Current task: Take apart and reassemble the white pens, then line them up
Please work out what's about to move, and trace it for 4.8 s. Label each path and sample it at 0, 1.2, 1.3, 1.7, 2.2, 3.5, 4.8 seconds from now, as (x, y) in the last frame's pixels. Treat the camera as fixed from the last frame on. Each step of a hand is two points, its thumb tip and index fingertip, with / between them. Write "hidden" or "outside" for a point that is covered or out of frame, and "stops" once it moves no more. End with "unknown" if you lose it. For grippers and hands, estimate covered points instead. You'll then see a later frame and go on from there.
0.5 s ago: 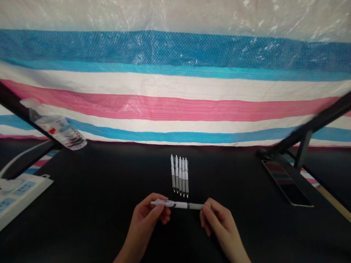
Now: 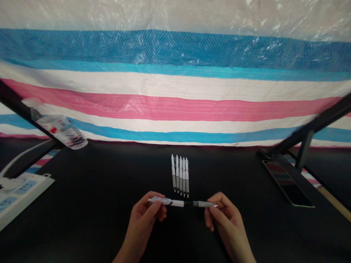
white pen with grey grip: (181, 203) (180, 209) (179, 206) (178, 206) (178, 208) (168, 209) (170, 173)
left hand: (162, 199)/(164, 199) (170, 204)/(168, 206) (168, 203)/(166, 205) (167, 201)/(165, 205) (167, 203)/(166, 206) (167, 200)/(157, 181) (164, 173)/(169, 158)
right hand: (211, 204)/(209, 206) (202, 210)/(195, 216) (200, 211)/(196, 200) (199, 210)/(196, 207) (199, 211)/(196, 221) (186, 224)/(180, 215) (194, 212)/(185, 205)

